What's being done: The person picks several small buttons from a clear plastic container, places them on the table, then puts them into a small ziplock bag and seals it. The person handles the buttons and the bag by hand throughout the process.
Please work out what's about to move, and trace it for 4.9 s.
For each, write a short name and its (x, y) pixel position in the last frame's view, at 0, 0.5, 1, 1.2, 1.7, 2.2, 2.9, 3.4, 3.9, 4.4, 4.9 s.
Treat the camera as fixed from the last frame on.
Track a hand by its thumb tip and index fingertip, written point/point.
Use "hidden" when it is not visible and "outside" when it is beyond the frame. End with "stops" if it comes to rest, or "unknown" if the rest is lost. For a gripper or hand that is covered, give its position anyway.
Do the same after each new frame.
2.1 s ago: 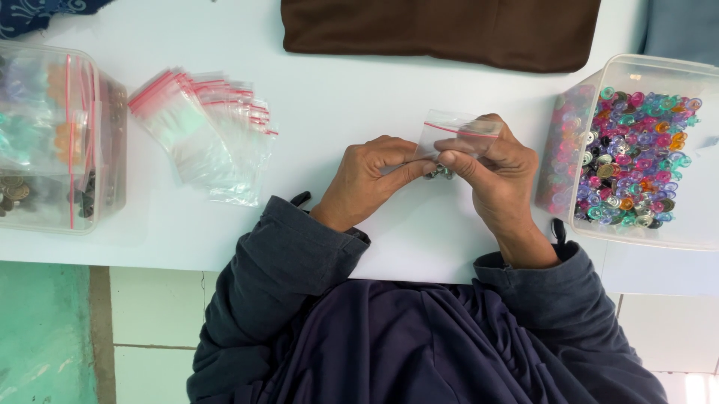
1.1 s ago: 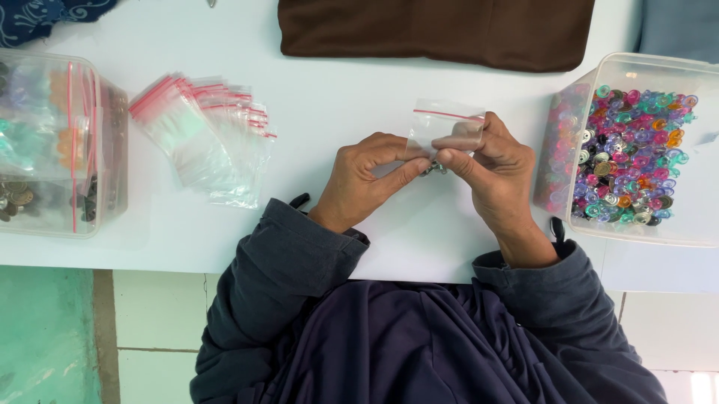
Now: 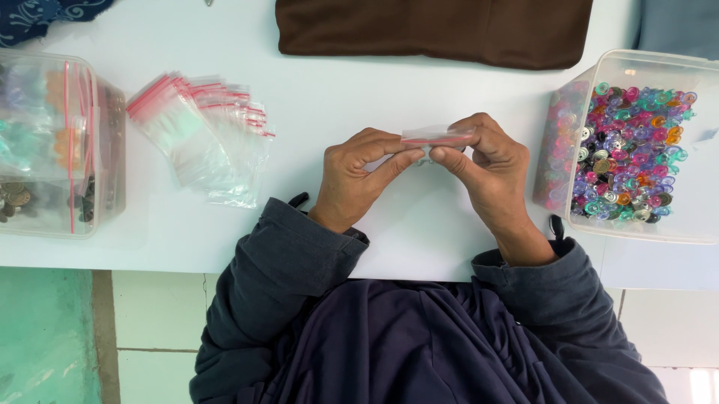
small clear ziplock bag with buttons: (434, 145) (436, 153) (423, 139) (415, 140) (408, 152) (420, 152) (430, 148) stops
left hand: (421, 153)/(418, 151) (422, 163)/(421, 149) (421, 158)/(415, 147) (423, 163)/(420, 146) (410, 156)/(405, 143) (424, 160)/(419, 145) (415, 153)/(412, 138) (407, 145)/(406, 135) (405, 143)/(405, 139) (407, 145)/(405, 143) (412, 147)/(408, 142)
right hand: (433, 149)/(440, 144) (413, 162)/(422, 148) (412, 162)/(418, 145) (413, 163)/(420, 154) (412, 167)/(414, 157) (431, 154)/(432, 141) (449, 143)/(453, 135) (453, 139)/(454, 129) (451, 136)/(453, 130) (451, 136)/(452, 131) (449, 135)/(448, 135)

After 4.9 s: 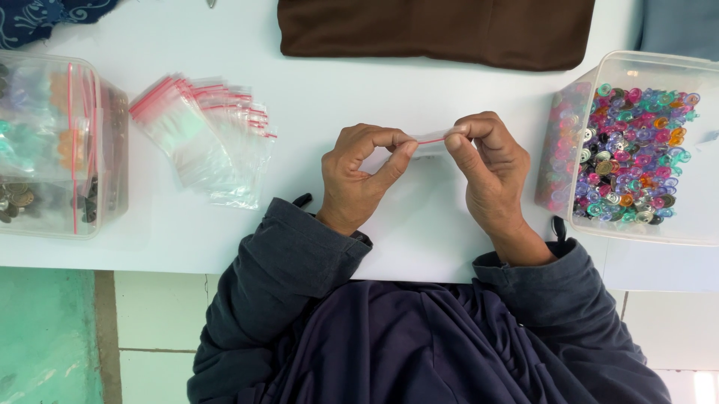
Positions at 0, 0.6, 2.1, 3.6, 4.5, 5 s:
left hand: (414, 147)/(410, 143) (426, 157)/(425, 152) (412, 144)/(407, 140) (429, 156)/(429, 154) (423, 157)/(419, 150) (426, 161)/(422, 157)
right hand: (452, 136)/(450, 136) (436, 152)/(441, 148) (409, 167)/(417, 154) (448, 138)/(447, 134) (434, 149)/(439, 143) (433, 155)/(436, 145)

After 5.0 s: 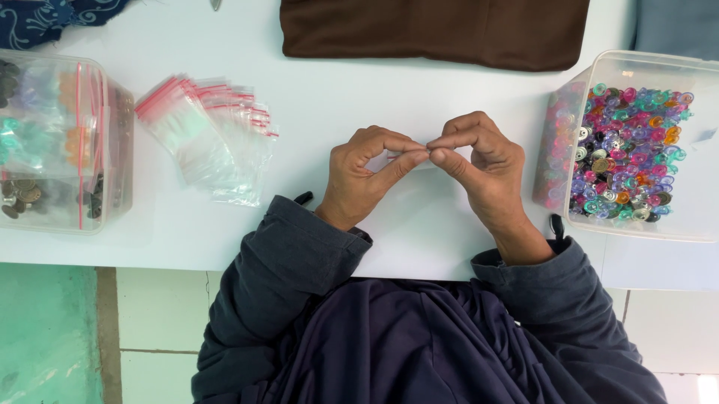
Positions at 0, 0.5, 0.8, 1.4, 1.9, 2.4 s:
small clear ziplock bag with buttons: (428, 149) (428, 150) (427, 149) (410, 142) (402, 152) (240, 225)
left hand: (423, 157)/(420, 153) (422, 154)/(420, 152) (413, 149)/(413, 145) (412, 142)/(406, 136) (404, 187)/(400, 164) (221, 252)/(210, 214)
right hand: (431, 152)/(433, 142) (429, 152)/(431, 146) (431, 150)/(432, 138) (410, 155)/(416, 149) (405, 144)/(406, 143) (248, 207)/(227, 172)

